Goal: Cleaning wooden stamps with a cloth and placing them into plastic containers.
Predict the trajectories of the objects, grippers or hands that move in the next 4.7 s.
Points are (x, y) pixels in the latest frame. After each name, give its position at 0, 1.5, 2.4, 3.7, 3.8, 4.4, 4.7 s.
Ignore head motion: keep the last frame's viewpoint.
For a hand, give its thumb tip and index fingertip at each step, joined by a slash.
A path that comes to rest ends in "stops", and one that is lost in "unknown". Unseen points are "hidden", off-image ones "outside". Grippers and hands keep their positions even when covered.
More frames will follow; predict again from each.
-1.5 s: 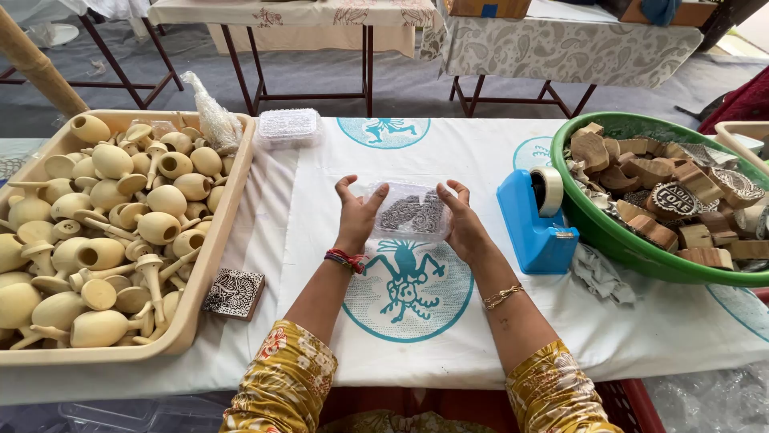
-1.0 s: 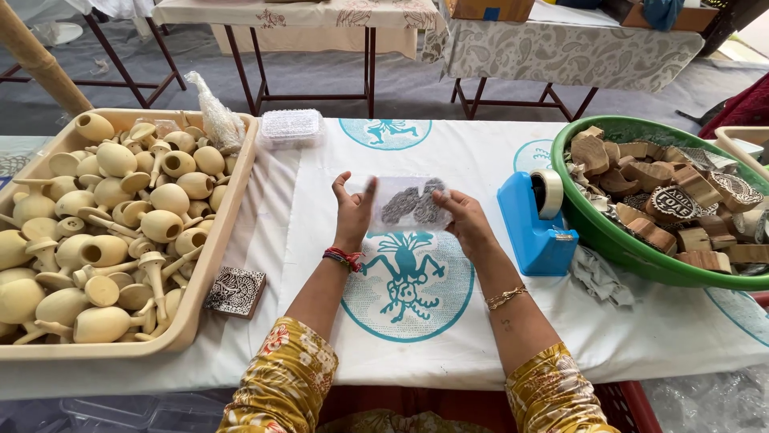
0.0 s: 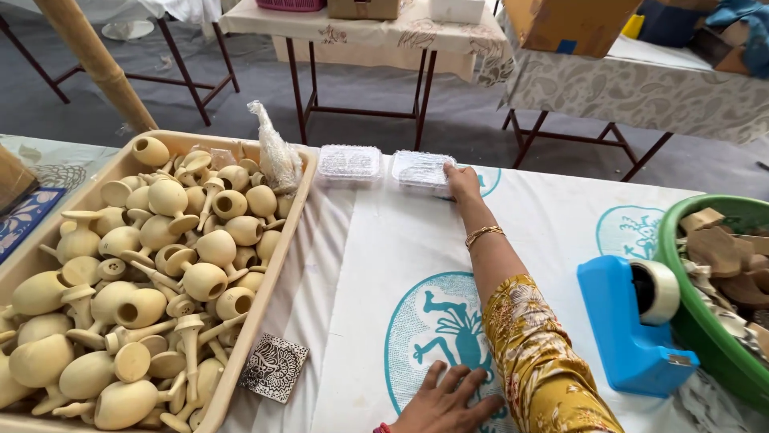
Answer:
clear plastic container with stamps: (422, 172) (460, 236) stops
wooden stamp with carved lettering: outside outside (666, 284) (491, 320) (489, 318) (449, 269) (454, 270)
wooden stamp with leaf pattern: hidden hidden hidden outside outside (550, 357) (550, 357)
grey cleaning cloth: (699, 403) (699, 403) (699, 403) (699, 403) (699, 403) (699, 403) (736, 409)
left hand: (483, 417)/(496, 401) outside (503, 339)/(498, 321) (551, 418)/(540, 338) (539, 426)/(548, 360) (501, 318)/(479, 305) (499, 329)/(473, 295)
right hand: (446, 162)/(451, 175) outside (737, 386)/outside outside outside outside/(707, 415) outside

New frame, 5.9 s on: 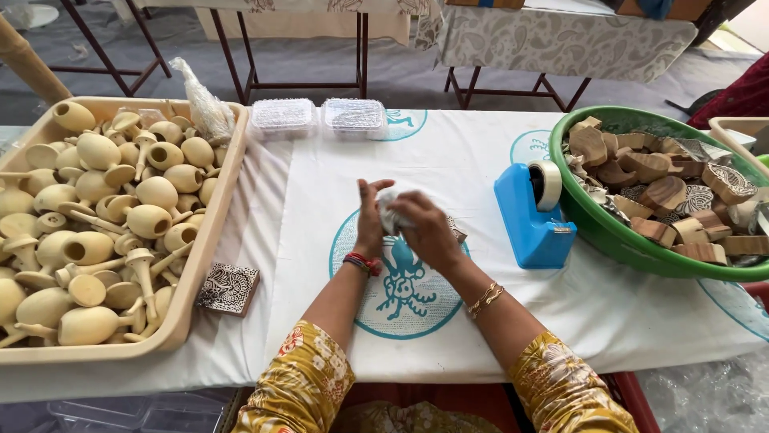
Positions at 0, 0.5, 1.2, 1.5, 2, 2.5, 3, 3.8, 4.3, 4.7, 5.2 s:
wooden stamp with carved lettering: hidden (397, 222) (381, 210) (396, 220) (396, 218) (393, 213) (401, 218) (386, 208) (387, 214) (388, 212) (397, 223)
grey cleaning cloth: (392, 210) (423, 210) (403, 222) (419, 212) (420, 213) (417, 214) (426, 209) (398, 225) (402, 226) (396, 232) (403, 222)
left hand: (360, 185)/(392, 183) (373, 186)/(399, 185) (350, 185)/(376, 174) (373, 186)/(396, 177) (371, 188)/(391, 173) (366, 186)/(381, 167) (378, 188)/(394, 172) (360, 186)/(382, 172) (362, 186)/(381, 173) (360, 186)/(385, 170) (381, 194)/(390, 169)
right hand: (398, 218)/(389, 207) (406, 220)/(404, 204) (393, 233)/(388, 214) (412, 212)/(409, 197) (413, 213)/(410, 198) (410, 215)/(407, 199) (417, 206)/(417, 193) (394, 228)/(390, 215) (400, 226)/(395, 215) (396, 236)/(388, 226) (401, 227)/(391, 217)

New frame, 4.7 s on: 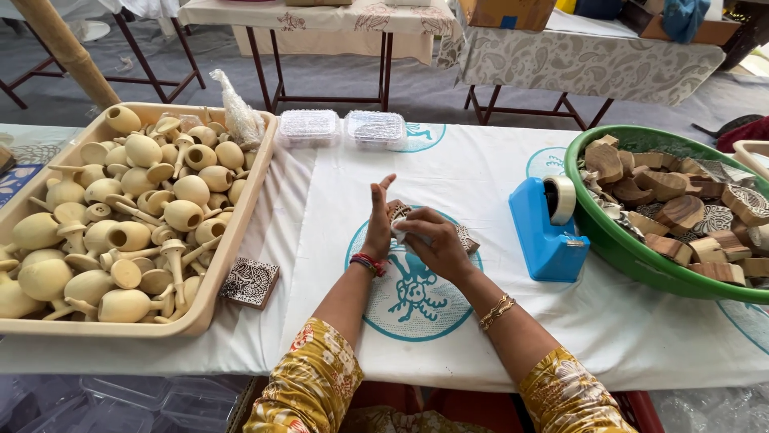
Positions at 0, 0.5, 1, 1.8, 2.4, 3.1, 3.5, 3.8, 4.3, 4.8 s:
wooden stamp with carved lettering: (396, 215) (405, 226) (410, 231) (411, 226) (417, 226) (408, 223) (410, 220) (399, 212) (406, 204) (419, 214)
grey cleaning cloth: (400, 229) (406, 218) (415, 219) (430, 212) (433, 215) (429, 218) (430, 220) (415, 235) (422, 221) (415, 231)
left hand: (369, 188)/(395, 175) (390, 197)/(400, 174) (395, 199)/(401, 176) (395, 194)/(399, 172) (417, 197)/(404, 176) (411, 193)/(407, 195) (415, 196)/(409, 195) (399, 186)/(396, 185) (412, 193)/(412, 200) (403, 193)/(424, 182)
right hand: (404, 238)/(396, 228) (408, 229)/(399, 219) (418, 221)/(409, 210) (426, 212)/(421, 203) (427, 210)/(424, 204) (423, 212)/(422, 206) (424, 208)/(423, 205) (408, 219)/(402, 215) (411, 217)/(411, 210) (406, 236)/(410, 215)

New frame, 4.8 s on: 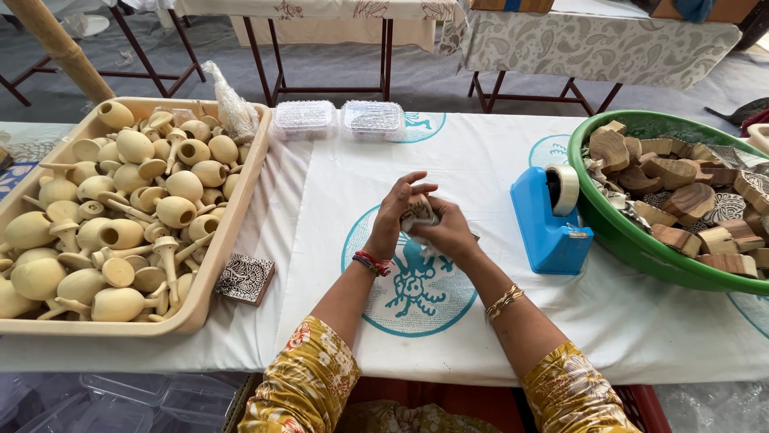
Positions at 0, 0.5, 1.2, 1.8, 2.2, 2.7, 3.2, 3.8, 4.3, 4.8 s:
wooden stamp with carved lettering: (419, 208) (417, 213) (400, 208) (400, 208) (404, 210) (404, 206) (393, 198) (395, 197) (411, 210) (404, 202)
grey cleaning cloth: (416, 225) (427, 236) (413, 206) (404, 217) (417, 203) (422, 207) (410, 218) (410, 223) (431, 201) (408, 217)
left hand: (403, 186)/(425, 175) (404, 187)/(432, 192) (374, 182)/(397, 178) (379, 182)/(405, 179) (381, 183)/(409, 181) (379, 182)/(397, 174) (360, 180)/(382, 165) (361, 178)/(387, 166) (386, 183)/(409, 176) (376, 184)/(404, 173)
right hand: (407, 230)/(411, 208) (416, 205)/(411, 213) (412, 210)/(406, 191) (405, 224)/(393, 209) (418, 210)/(409, 195) (422, 212)/(414, 197) (406, 225)/(399, 211) (403, 229)/(395, 216) (428, 205)/(422, 190) (404, 222)/(398, 209)

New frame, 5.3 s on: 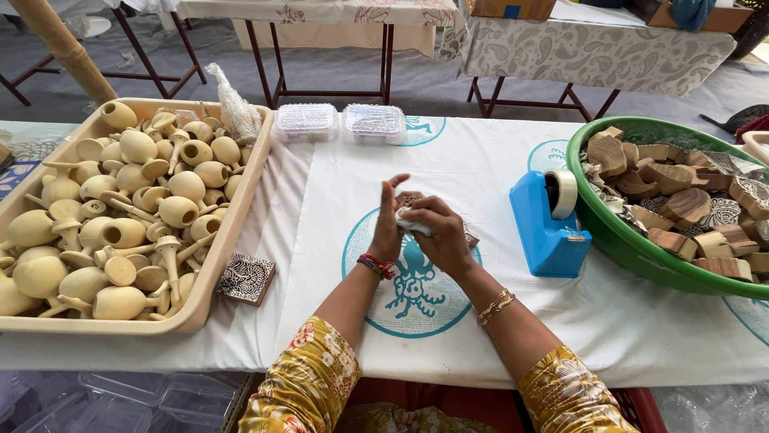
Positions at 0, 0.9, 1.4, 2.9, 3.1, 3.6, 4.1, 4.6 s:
grey cleaning cloth: (412, 221) (434, 206) (435, 205) (446, 202) (431, 212) (432, 211) (423, 202) (427, 202)
left hand: (382, 186)/(408, 176) (376, 181)/(404, 171) (393, 187)/(418, 178) (434, 214)/(431, 204) (429, 219)/(429, 201) (426, 220)/(429, 199) (426, 215)/(425, 192) (429, 215)/(425, 194)
right hand: (403, 228)/(400, 216) (424, 210)/(424, 196) (428, 208)/(427, 194) (440, 203)/(433, 190) (428, 219)/(416, 204) (431, 217)/(418, 200) (426, 208)/(421, 196) (427, 207)/(423, 194)

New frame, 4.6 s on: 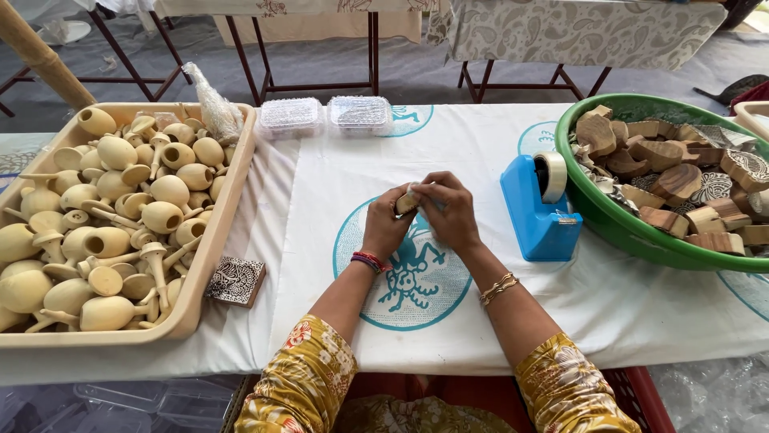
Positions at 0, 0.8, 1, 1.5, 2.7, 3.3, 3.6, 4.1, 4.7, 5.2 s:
grey cleaning cloth: (416, 192) (398, 200) (406, 196) (403, 199) (432, 203) (428, 198) (433, 200) (424, 196) (407, 195) (415, 193)
right hand: (417, 197)/(412, 185) (402, 213)/(397, 206) (410, 202)/(405, 195) (405, 208)/(400, 200) (422, 192)/(422, 184) (422, 190)/(418, 180) (427, 187)/(422, 178) (424, 196)/(418, 188) (414, 203)/(408, 194) (416, 199)/(410, 189)

